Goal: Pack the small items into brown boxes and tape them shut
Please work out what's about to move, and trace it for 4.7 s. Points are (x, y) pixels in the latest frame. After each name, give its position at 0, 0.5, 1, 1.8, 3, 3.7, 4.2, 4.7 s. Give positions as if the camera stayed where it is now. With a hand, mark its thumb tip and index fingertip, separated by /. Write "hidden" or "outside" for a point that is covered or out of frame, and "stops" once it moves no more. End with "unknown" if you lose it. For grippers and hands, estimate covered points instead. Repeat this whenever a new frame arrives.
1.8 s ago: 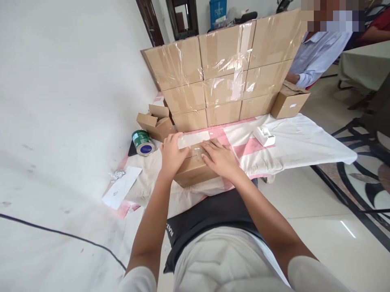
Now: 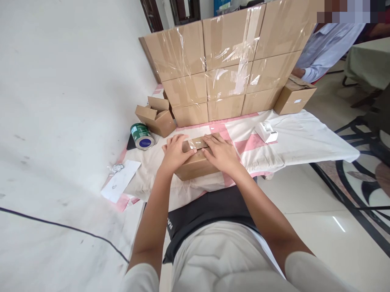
left hand: (196, 150)/(191, 138) (193, 142)/(192, 141) (196, 145)/(194, 136) (193, 149)/(188, 137) (192, 150)/(187, 140) (192, 151)/(189, 147) (188, 147)/(187, 146) (190, 145)/(189, 146)
right hand: (205, 149)/(203, 139) (204, 149)/(202, 139) (202, 148)/(199, 147) (195, 162)/(198, 169) (201, 148)/(199, 139) (206, 152)/(194, 155) (205, 156)/(192, 157) (205, 156)/(193, 158)

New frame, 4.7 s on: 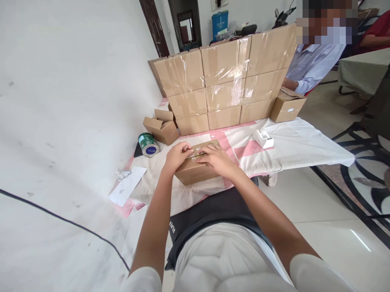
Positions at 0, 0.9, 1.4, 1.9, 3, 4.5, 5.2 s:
brown cardboard box: (198, 165) (197, 163) (202, 160) (311, 113) (300, 115) stops
brown cardboard box with notched flaps: (161, 128) (161, 128) (161, 128) (161, 128) (161, 128) (190, 146) (199, 149)
green tin can: (148, 144) (148, 144) (148, 144) (148, 144) (148, 144) (151, 136) (186, 133)
left hand: (192, 151)/(190, 151) (180, 147)/(180, 146) (173, 157)/(176, 158) (179, 163)/(180, 164) (185, 166)/(186, 171) (146, 139)/(149, 141) (178, 142)/(178, 125)
right hand: (206, 161)/(194, 162) (208, 155)/(202, 140) (222, 167)/(226, 136) (307, 127)/(375, 115) (219, 136)/(218, 130) (209, 133)/(204, 134) (213, 143)/(218, 132)

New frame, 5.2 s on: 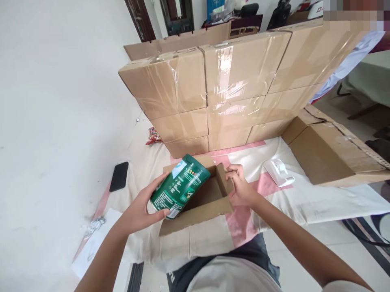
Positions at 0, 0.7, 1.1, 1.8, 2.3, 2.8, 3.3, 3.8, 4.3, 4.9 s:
brown cardboard box with notched flaps: (198, 195) (197, 186) (197, 187) (196, 192) stops
green tin can: (180, 187) (197, 189) (197, 189) (201, 190) (201, 193) (201, 193) hidden hidden hidden hidden
left hand: (169, 207)/(167, 172) (186, 195)/(189, 183) (186, 198)/(186, 180) (177, 198)/(184, 183) (167, 194)/(162, 177) (179, 217)/(161, 177) (204, 212)/(208, 188) (203, 210)/(206, 188) (199, 209)/(204, 190) (202, 209)/(204, 194)
right hand: (219, 196)/(226, 182) (218, 198)/(230, 180) (219, 200)/(231, 179) (229, 196)/(228, 172) (228, 199)/(221, 180) (228, 198)/(217, 188) (265, 171)/(266, 166) (279, 171)/(289, 176) (288, 176)/(305, 188) (280, 185)/(286, 196)

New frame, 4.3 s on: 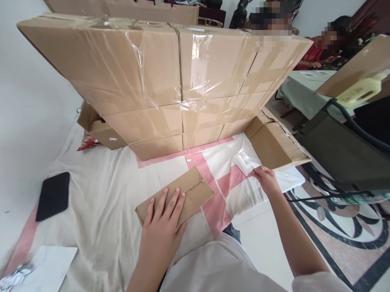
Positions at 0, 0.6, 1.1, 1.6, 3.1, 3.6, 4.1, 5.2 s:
brown cardboard box with notched flaps: (177, 201) (176, 202) (177, 209) (177, 209) (177, 205) (263, 208) (302, 187) (271, 139)
left hand: (179, 216)/(183, 195) (183, 216)/(184, 200) (214, 208)/(213, 216) (145, 249)/(155, 250) (161, 199)/(150, 201) (158, 194)/(155, 193) (163, 193)/(164, 190) (122, 130)/(115, 126)
right hand: (253, 168)/(263, 176) (248, 177)/(252, 185) (221, 228)/(224, 232) (205, 209)/(208, 208) (201, 212)/(194, 165) (294, 240)/(295, 207) (316, 206)/(341, 208) (268, 159)/(290, 148)

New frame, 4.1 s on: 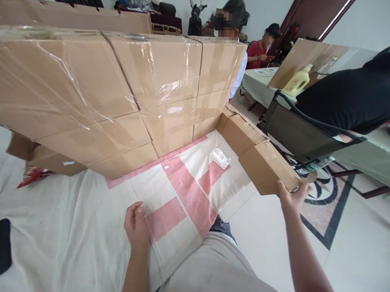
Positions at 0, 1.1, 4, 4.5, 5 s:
brown cardboard box with notched flaps: (268, 168) (237, 131) stops
brown cardboard box with printed seam: (49, 157) (46, 148) (156, 235) (150, 234) (158, 234)
red snack packet: (32, 174) (32, 174) (157, 225) (158, 233) (158, 233)
left hand: (141, 208)/(142, 205) (78, 150)/(68, 147) (131, 238)/(154, 217) (120, 255)/(112, 228) (120, 259)/(86, 249)
right hand: (280, 181)/(298, 178) (237, 150)/(253, 136) (189, 233)/(184, 188) (192, 227)/(195, 187) (181, 211)/(181, 182)

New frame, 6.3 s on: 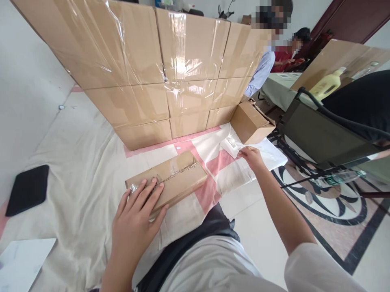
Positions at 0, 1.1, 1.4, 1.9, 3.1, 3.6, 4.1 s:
brown cardboard box with printed seam: (168, 181) (165, 182) (165, 182) (166, 184) (171, 185) (317, 172) (273, 149)
left hand: (162, 204)/(163, 184) (198, 193)/(199, 188) (173, 217)/(175, 222) (147, 192)/(140, 190) (151, 212)/(138, 172) (165, 201)/(161, 179) (167, 202)/(164, 183)
right hand: (238, 147)/(249, 154) (200, 208)/(210, 214) (202, 182)/(205, 185) (181, 179)/(171, 168) (194, 195)/(190, 160) (329, 203)/(375, 189) (273, 161)/(297, 155)

